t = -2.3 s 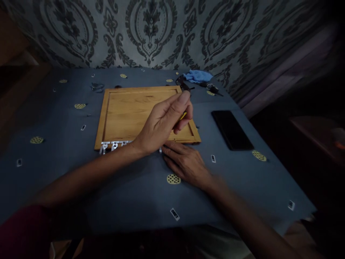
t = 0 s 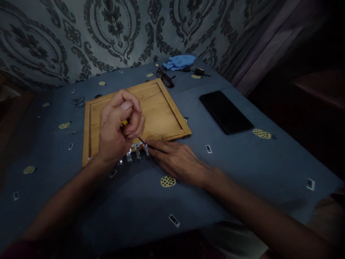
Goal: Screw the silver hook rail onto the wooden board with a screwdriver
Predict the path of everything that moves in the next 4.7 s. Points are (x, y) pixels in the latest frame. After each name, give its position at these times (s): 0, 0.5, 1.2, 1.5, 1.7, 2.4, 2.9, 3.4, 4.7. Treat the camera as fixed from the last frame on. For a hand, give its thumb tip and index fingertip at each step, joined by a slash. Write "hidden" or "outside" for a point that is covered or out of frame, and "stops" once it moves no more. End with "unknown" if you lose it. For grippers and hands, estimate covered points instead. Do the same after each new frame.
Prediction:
yellow and black screwdriver: (126, 124) (138, 127) (137, 131) (139, 130) (137, 130) (139, 122) (150, 125) (149, 125) (145, 125)
left hand: (142, 94)/(137, 112) (155, 112)/(156, 111) (142, 122)/(147, 109) (139, 119)/(145, 110) (138, 120)/(145, 112) (139, 126)/(145, 110) (156, 162)/(144, 144) (151, 157)/(144, 145) (145, 160)/(147, 151)
right hand: (157, 156)/(143, 150) (155, 156)/(143, 149) (157, 157)/(144, 149) (156, 158)/(144, 150) (156, 157)/(145, 151) (131, 140)/(133, 121) (137, 136)/(141, 130) (140, 134)/(137, 127) (137, 135)/(137, 130)

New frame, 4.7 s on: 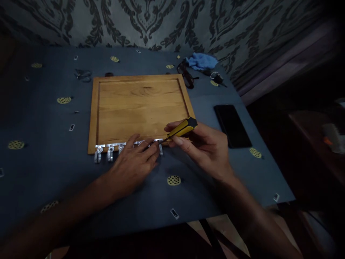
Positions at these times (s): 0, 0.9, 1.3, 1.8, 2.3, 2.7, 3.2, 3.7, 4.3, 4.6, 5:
yellow and black screwdriver: (180, 129) (189, 130) (185, 134) (173, 132) (173, 131) (193, 132) (190, 133) (184, 138) (178, 136) (177, 135) (174, 136)
right hand: (170, 138)/(166, 131) (174, 136)/(178, 140) (171, 139)/(175, 140) (160, 139)/(165, 139) (158, 139)/(165, 142) (177, 132)/(182, 133) (172, 135)/(177, 136) (168, 140)/(172, 138) (160, 141)/(165, 137) (166, 142)/(161, 135) (154, 141)/(164, 141)

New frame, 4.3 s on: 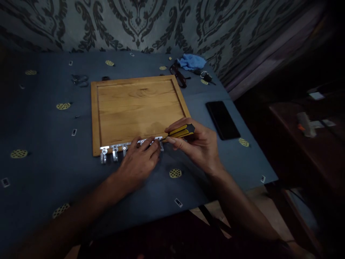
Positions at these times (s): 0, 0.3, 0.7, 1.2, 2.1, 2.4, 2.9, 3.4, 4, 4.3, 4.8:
yellow and black screwdriver: (178, 132) (177, 132) (175, 133) (176, 132) (175, 130) (177, 133) (192, 130) (187, 130) (183, 131) (178, 131) (176, 131)
right hand: (163, 138)/(167, 135) (169, 138)/(164, 133) (158, 139)/(166, 138) (163, 138)/(165, 136) (164, 137)/(167, 132) (163, 139)/(168, 138) (181, 130)/(182, 130) (175, 131)/(177, 130) (172, 136)/(169, 125) (163, 136)/(169, 139) (165, 136)/(162, 127)

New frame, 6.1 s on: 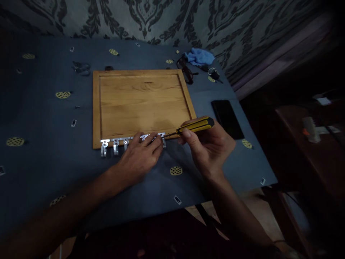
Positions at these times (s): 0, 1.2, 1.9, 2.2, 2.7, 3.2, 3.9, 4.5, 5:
yellow and black screwdriver: (190, 127) (204, 129) (185, 129) (184, 129) (175, 128) (190, 129) (186, 132) (183, 126) (183, 129)
right hand: (180, 128)/(183, 130) (184, 127)/(185, 128) (172, 131)/(174, 130) (171, 134)/(170, 132) (165, 128)/(170, 136) (175, 129)/(177, 130) (171, 134)/(171, 136) (171, 131)/(168, 128) (169, 131)/(172, 136)

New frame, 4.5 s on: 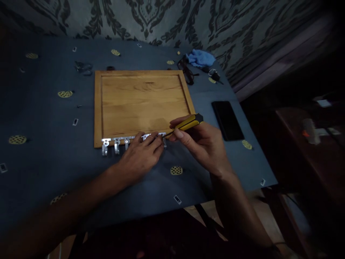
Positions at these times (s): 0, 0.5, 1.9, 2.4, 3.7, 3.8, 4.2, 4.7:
yellow and black screwdriver: (184, 125) (184, 128) (189, 130) (189, 132) (193, 123) (190, 120) (200, 115) (206, 113)
left hand: (159, 151)/(163, 142) (158, 151)/(163, 143) (157, 151)/(163, 143) (160, 151)/(163, 144) (195, 125)/(211, 120) (192, 125)/(208, 117) (209, 115)/(214, 119) (233, 100)/(219, 113)
right hand: (172, 130)/(169, 127) (169, 130)/(173, 135) (174, 131)/(177, 134) (176, 130)/(178, 135) (165, 158)/(158, 142) (165, 158)/(158, 141) (165, 155)/(158, 141) (165, 154)/(158, 140)

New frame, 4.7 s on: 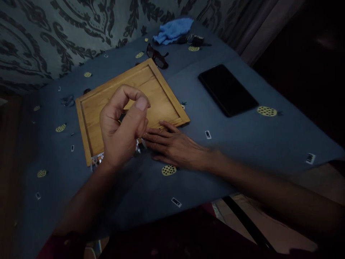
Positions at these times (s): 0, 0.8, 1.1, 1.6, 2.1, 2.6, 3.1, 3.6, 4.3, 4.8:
yellow and black screwdriver: (124, 117) (121, 127) (121, 126) (124, 127) (125, 128) (127, 126) (131, 125) (120, 129) (123, 128) (129, 129)
left hand: (148, 90)/(144, 109) (112, 88)/(114, 103) (109, 88)/(113, 103) (117, 87)/(124, 106) (137, 101)/(131, 93) (122, 70)/(130, 99) (136, 86)/(138, 102) (109, 86)/(121, 103) (126, 94)/(133, 100) (133, 84)/(143, 111)

